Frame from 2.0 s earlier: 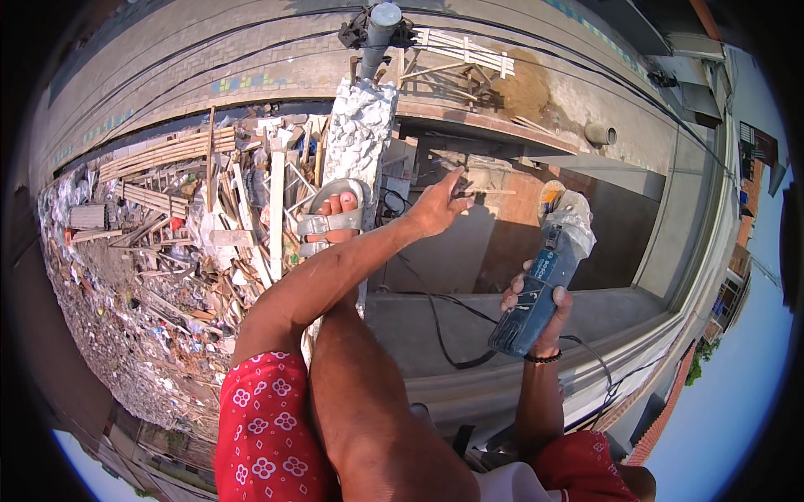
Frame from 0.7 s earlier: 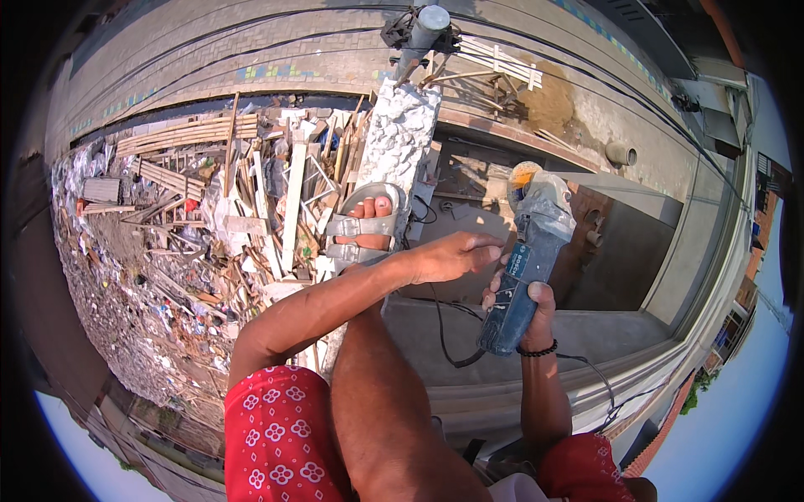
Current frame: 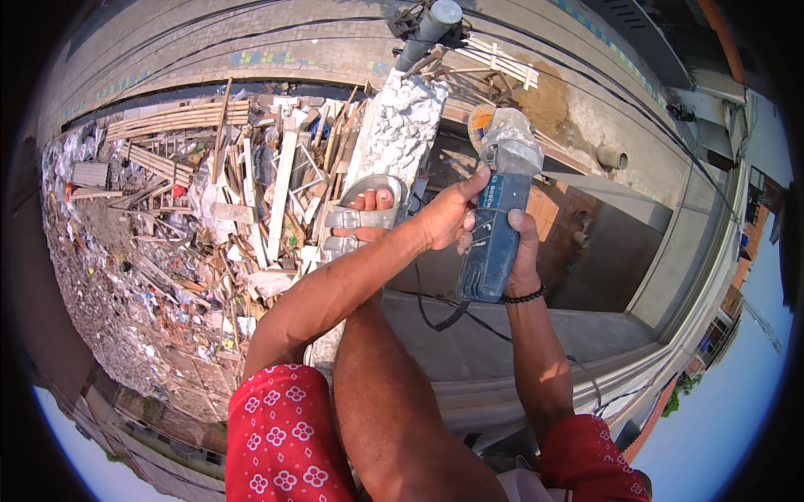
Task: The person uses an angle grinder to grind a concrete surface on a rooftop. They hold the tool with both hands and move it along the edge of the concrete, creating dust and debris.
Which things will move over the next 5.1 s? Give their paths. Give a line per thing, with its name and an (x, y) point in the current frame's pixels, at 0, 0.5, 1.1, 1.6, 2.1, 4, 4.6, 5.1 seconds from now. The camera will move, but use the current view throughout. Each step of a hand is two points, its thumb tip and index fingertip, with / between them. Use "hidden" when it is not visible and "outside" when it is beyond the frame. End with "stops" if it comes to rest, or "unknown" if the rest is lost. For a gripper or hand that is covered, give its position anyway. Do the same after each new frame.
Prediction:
blue angle grinder: (500, 211) (489, 208) (476, 213) (417, 202) (378, 178) (369, 117) stops
left hand: (485, 167)/(498, 206) (471, 163)/(487, 199) (452, 176)/(476, 206) (369, 174)/(423, 182) (334, 154)/(384, 159) (382, 131)/(371, 110) (382, 130)/(372, 111) (385, 138)/(376, 116)
right hand: (516, 212)/(477, 203) (501, 213)/(468, 204) (489, 229)/(448, 216) (428, 224)/(395, 213) (376, 191)/(359, 189) (364, 102)/(348, 113) (366, 101)/(351, 111) (370, 106)/(353, 115)

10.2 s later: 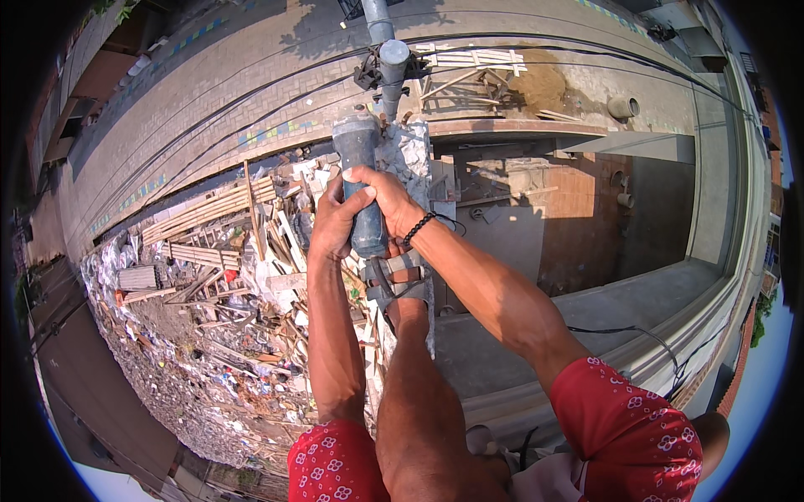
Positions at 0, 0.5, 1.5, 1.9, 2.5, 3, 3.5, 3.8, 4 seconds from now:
blue angle grinder: (361, 177) (360, 178) (344, 186) (342, 190) (315, 157) (469, 94) (519, 98) stops
left hand: (372, 190)/(363, 174) (371, 191)/(363, 175) (309, 194)/(340, 188) (299, 177)/(339, 172) (354, 203)/(353, 193) (414, 100)/(412, 109) (409, 85)/(405, 114) (411, 85)/(406, 110) (416, 87)/(406, 112)
right hand: (352, 172)/(346, 181) (351, 174)/(345, 181) (341, 190)/(331, 200) (336, 194)/(329, 206) (311, 178)/(300, 177) (498, 103)/(429, 95) (550, 102)/(480, 89) (555, 101)/(486, 88) (550, 100)/(485, 83)

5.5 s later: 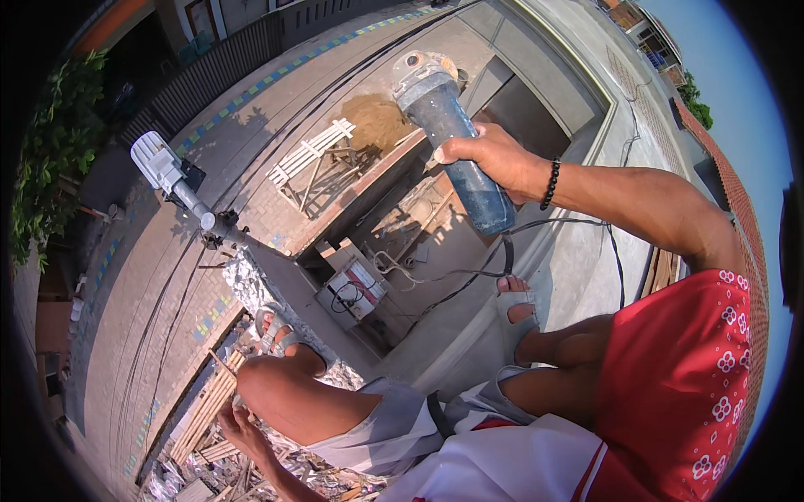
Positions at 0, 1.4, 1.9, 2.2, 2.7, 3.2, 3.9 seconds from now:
blue angle grinder: (452, 141) (540, 175) (558, 194) (552, 219) (551, 237) (555, 253) (556, 262)
left hand: (233, 406)/(234, 406) (527, 254)/(511, 205) (528, 255)/(528, 222) (533, 250)/(530, 242) (441, 260)/(427, 232) (403, 256)/(394, 234) (397, 262)/(392, 237)
right hand: (443, 154)/(446, 153) (528, 183)/(523, 177) (559, 205)/(537, 193) (545, 215)/(525, 212) (550, 225)/(543, 229) (555, 241)/(548, 246) (554, 250)/(547, 261)

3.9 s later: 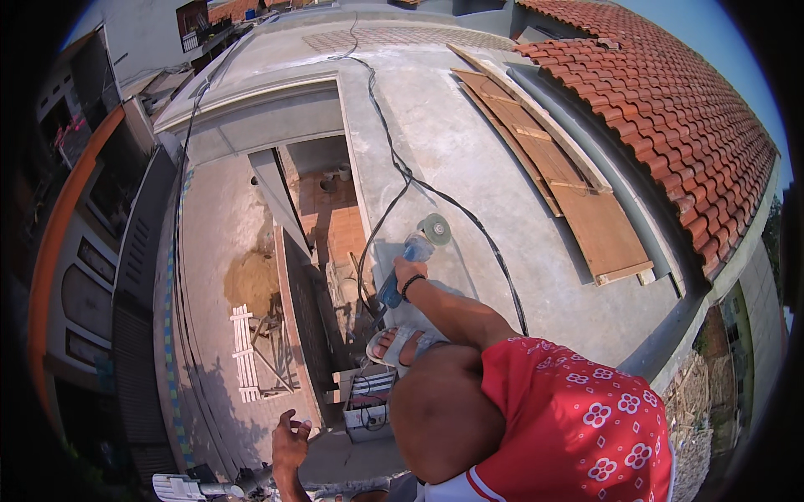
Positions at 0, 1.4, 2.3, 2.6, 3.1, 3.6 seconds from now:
left hand: (306, 425)/(290, 412) (313, 425)/(294, 412) (308, 423)/(289, 413) (309, 427)/(291, 417) (318, 427)/(300, 413) (321, 446)/(300, 433)
right hand: (396, 260)/(406, 268) (403, 260)/(422, 262) (406, 257)/(428, 265) stops

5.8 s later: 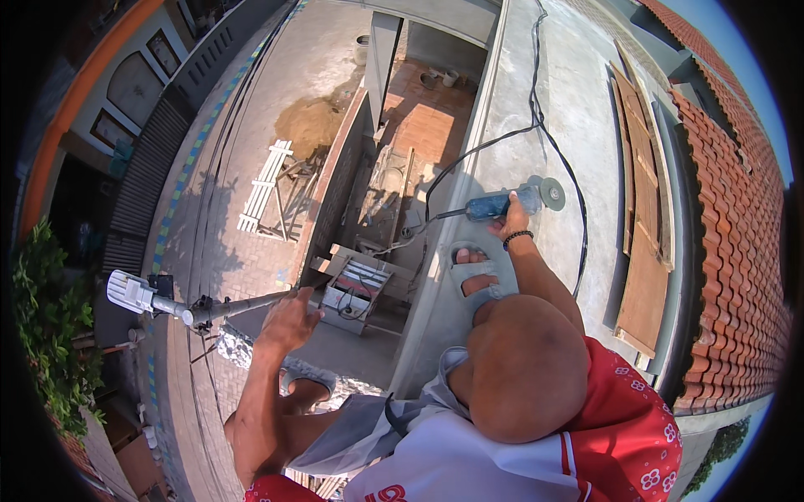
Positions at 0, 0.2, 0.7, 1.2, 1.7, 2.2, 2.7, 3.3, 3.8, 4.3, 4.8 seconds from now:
left hand: (321, 313)/(309, 292) (321, 324)/(309, 299) (160, 382)/(160, 372) (200, 379)/(205, 368) (185, 350)/(200, 343) (196, 352)/(202, 344) (217, 364)/(210, 362) (252, 342)/(244, 355) (261, 337)/(242, 357) stops
right hand: (511, 193)/(506, 207) (481, 204)/(480, 216) (281, 324)/(274, 310) (188, 350)/(197, 357) (193, 350)/(200, 356) (199, 355)/(207, 356) (195, 360)/(203, 358) (191, 356)/(200, 356) (192, 364)/(201, 363) (194, 357)/(204, 357) (190, 362)/(200, 359)

